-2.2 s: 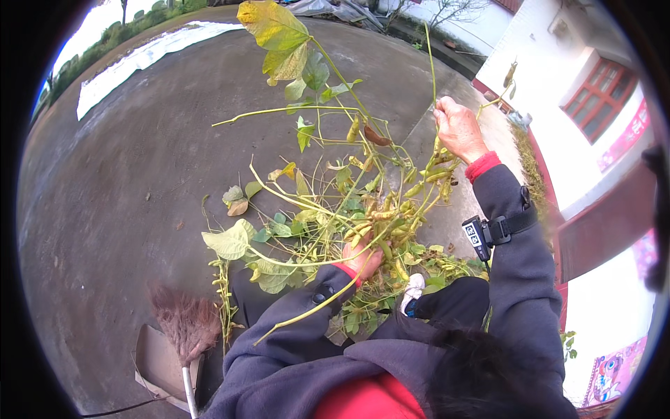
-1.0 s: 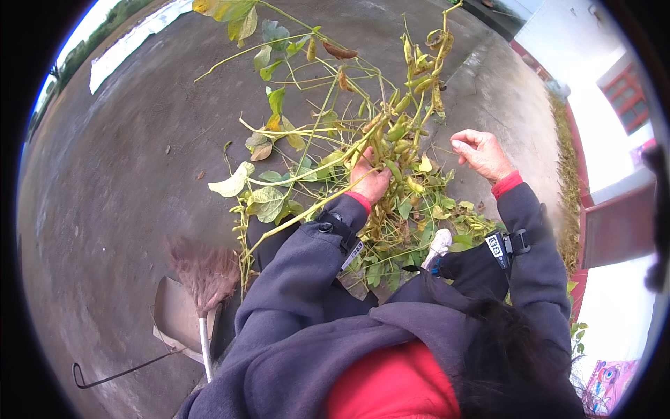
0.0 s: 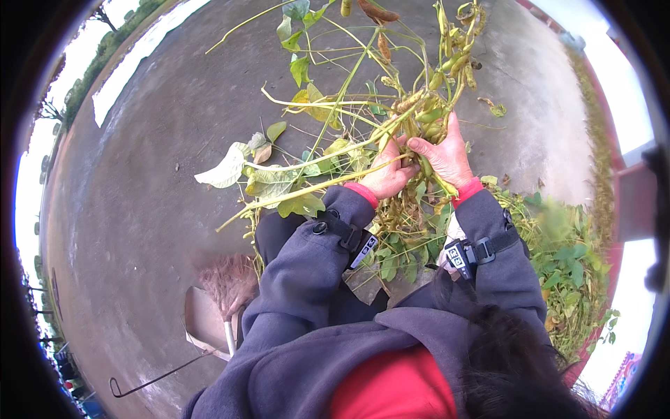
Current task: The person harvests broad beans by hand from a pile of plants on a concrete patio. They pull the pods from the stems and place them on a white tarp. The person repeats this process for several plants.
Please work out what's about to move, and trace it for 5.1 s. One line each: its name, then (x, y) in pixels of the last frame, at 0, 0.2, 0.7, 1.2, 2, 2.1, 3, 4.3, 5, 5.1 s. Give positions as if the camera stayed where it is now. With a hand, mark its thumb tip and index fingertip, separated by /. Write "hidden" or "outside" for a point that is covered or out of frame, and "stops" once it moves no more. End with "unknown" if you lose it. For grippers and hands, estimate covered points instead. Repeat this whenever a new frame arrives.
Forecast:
bean plant with yellow-green pods: (421, 120) (422, 118) (427, 119) (427, 120) (430, 122) (435, 121) (471, 131) (435, 111) (403, 131) (403, 131)
left hand: (417, 164)/(403, 126) (423, 174)/(407, 126) (397, 150)/(399, 140) (409, 149)/(408, 142) (408, 136)/(405, 135) (404, 140)/(402, 140) (339, 146)/(342, 153) (433, 109)/(426, 98) (412, 110)/(394, 102) (410, 109)/(395, 105)
right hand: (413, 141)/(431, 112) (406, 139)/(440, 115) (413, 131)/(445, 115) (405, 132)/(448, 122) (410, 133)/(450, 127) (416, 132)/(454, 124) (468, 137)/(480, 129) (390, 151)/(428, 129) (376, 166)/(415, 132) (376, 167)/(415, 133)

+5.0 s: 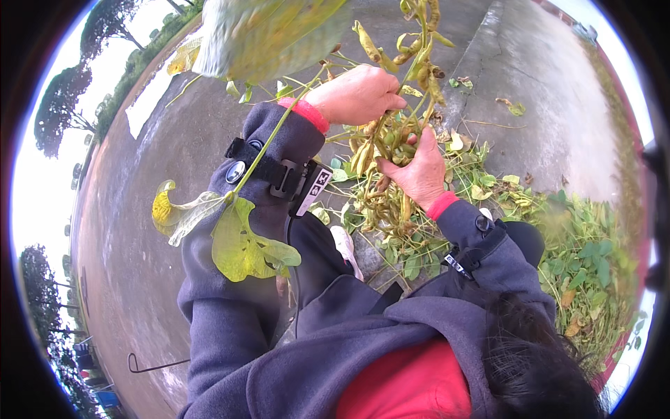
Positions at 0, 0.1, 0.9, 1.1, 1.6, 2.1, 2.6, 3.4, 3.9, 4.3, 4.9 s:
bean plant with yellow-green pods: (400, 128) (400, 128) (416, 121) (407, 120) (413, 123) (423, 118) (417, 123) (419, 125) (418, 124) (417, 125) (423, 122)
left hand: (400, 107)/(387, 103) (399, 107)/(389, 105) (359, 150)/(360, 159) (373, 128)/(370, 127) (390, 116)/(384, 127) (342, 125)/(353, 126) (372, 121)/(371, 120) (366, 130)/(361, 136) (390, 128)/(388, 134) (386, 134)/(380, 143) (414, 149)/(409, 153)
right hand: (382, 162)/(415, 129) (382, 163)/(415, 130) (404, 142)/(436, 126) (396, 145)/(426, 128) (398, 152)/(424, 128) (409, 144)/(436, 126) (404, 154)/(427, 123) (409, 150)/(436, 124) (401, 165)/(430, 116) (403, 162)/(428, 118) (407, 155)/(440, 115)

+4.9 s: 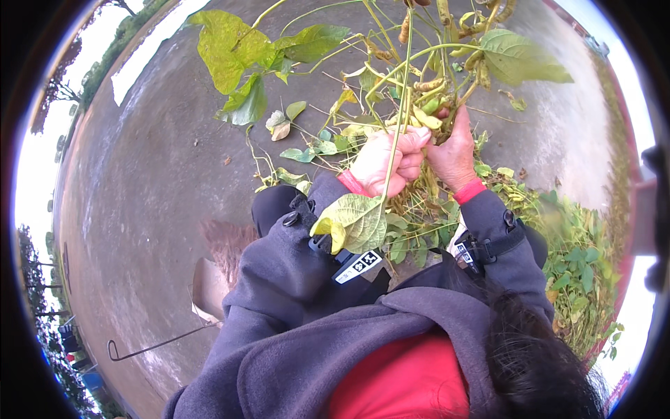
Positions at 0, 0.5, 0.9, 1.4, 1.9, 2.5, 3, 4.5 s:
bean plant with yellow-green pods: (438, 103) (458, 109) (455, 106) (430, 113) (420, 119) (434, 106) (425, 106) (415, 121)
left hand: (427, 130)/(421, 134) (271, 126)/(275, 132) (308, 117)/(308, 130) (387, 29)/(372, 21) (371, 36)/(359, 35) outside (312, 37)/(301, 35) (289, 35)/(291, 34)
right hand: (413, 135)/(454, 97) (441, 132)/(466, 106) (439, 135)/(463, 107) (411, 154)/(447, 108) (400, 161)/(438, 109) (409, 151)/(450, 107) (405, 161)/(442, 112) (400, 175)/(436, 116)

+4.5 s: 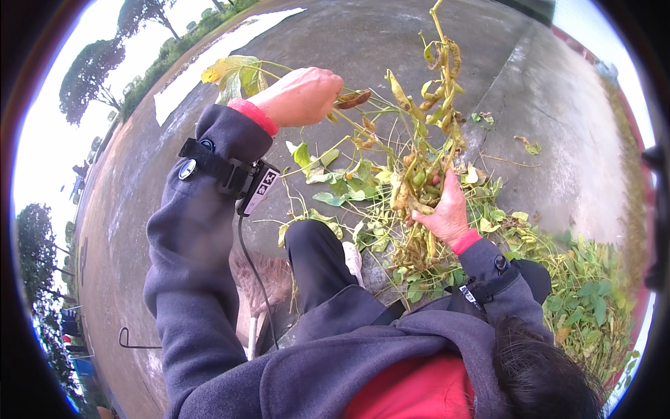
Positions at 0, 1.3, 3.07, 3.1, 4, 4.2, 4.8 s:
bean plant with yellow-green pods: (424, 168) (404, 177) (444, 160) (445, 162) (444, 174) (445, 174) (436, 170)
left hand: (328, 96)/(329, 94) (358, 135)/(365, 134) (330, 168)/(331, 162) (333, 175)/(335, 170) (409, 172)/(410, 167) (407, 176)/(411, 170) (410, 163)/(414, 157)
right hand: (414, 215)/(443, 163) (401, 235)/(425, 175) (431, 195)/(456, 164) (431, 195)/(456, 164) (439, 210)/(459, 163) (439, 212)/(458, 165) (423, 207)/(447, 161)

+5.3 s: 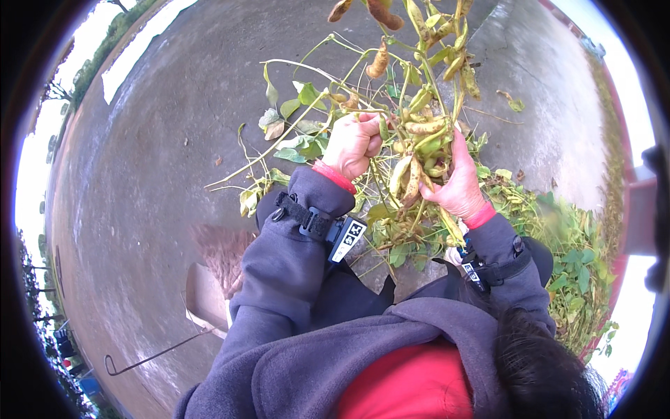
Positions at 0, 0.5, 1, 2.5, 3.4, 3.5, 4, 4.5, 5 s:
bean plant with yellow-green pods: (429, 134) (425, 134) (464, 120) (425, 122) (436, 116) (435, 116) (421, 133) stops
left hand: (385, 119)/(390, 121) (386, 125)/(387, 125) (343, 136)/(346, 142) (316, 84)/(326, 85) (359, 154)/(340, 144) (364, 129)/(359, 127) (361, 112)/(375, 109) (361, 120)/(368, 108) (360, 122)/(362, 115)
right hand: (417, 181)/(445, 121) (420, 179)/(445, 119) (449, 153)/(472, 121) (417, 165)/(444, 122) (423, 160)/(448, 127) (424, 162)/(446, 117) (413, 184)/(433, 124) (414, 180)/(436, 121) (414, 181)/(438, 121)

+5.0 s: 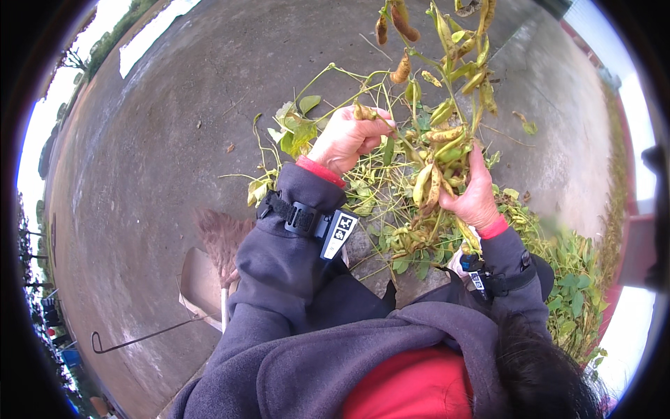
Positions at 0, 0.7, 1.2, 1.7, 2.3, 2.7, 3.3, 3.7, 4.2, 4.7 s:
bean plant with yellow-green pods: (446, 141) (468, 136) (455, 149) (456, 147) (459, 142) (461, 142) (475, 145) (465, 162) (490, 140) (494, 147)
left hand: (390, 126)/(393, 119) (359, 150)/(357, 152) (370, 90)/(374, 90) (358, 89)/(354, 84) (350, 82)/(342, 92) (329, 82)/(337, 86) (338, 125)/(334, 123) (279, 84)/(274, 89) (365, 159)/(359, 143) (433, 197)/(425, 145)
right hand: (434, 190)/(463, 135) (459, 177)/(477, 136) (446, 200)/(460, 158) (449, 197)/(464, 145) (450, 192)/(465, 153) (453, 189)/(470, 145) (472, 174)/(487, 137) (459, 189)/(472, 154) (486, 145)/(505, 135) (518, 124)/(527, 116)

